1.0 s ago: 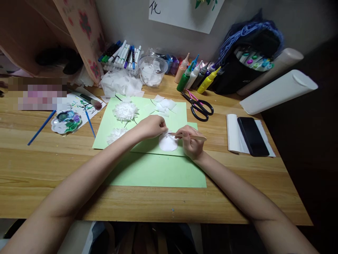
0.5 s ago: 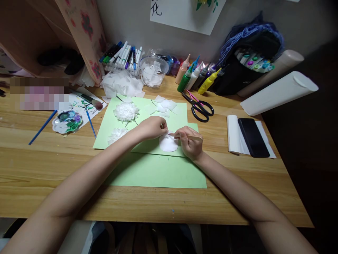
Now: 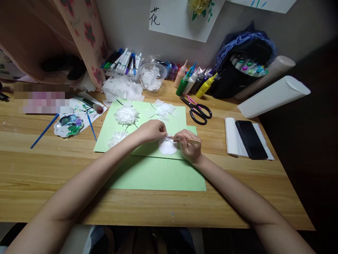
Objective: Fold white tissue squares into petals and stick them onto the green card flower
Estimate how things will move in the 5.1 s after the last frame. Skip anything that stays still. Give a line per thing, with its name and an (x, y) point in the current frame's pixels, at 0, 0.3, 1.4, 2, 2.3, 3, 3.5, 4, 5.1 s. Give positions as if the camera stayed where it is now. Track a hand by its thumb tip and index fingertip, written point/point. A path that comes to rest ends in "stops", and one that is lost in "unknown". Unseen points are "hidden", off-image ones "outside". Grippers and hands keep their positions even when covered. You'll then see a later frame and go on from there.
wooden-colored tweezers: (185, 140) (184, 140) (194, 125) (195, 126) (196, 126) (186, 139) (192, 145) (181, 147) (184, 141)
white tissue petal: hidden hidden hidden (164, 109) (162, 102) (164, 143) (166, 143) (166, 143) (167, 140)
left hand: (165, 134)/(165, 136) (165, 135)/(164, 136) (153, 114)/(154, 109) (162, 107)/(162, 107) (164, 99)/(162, 101) (159, 138)/(159, 140) (161, 136)/(161, 138) stops
right hand: (179, 135)/(174, 141) (178, 136)/(173, 142) (199, 115)/(188, 125) (200, 116)/(188, 127) (202, 116)/(189, 127) (179, 136)/(174, 142) (186, 140)/(177, 145) (174, 143)/(170, 146) (178, 136)/(173, 142)

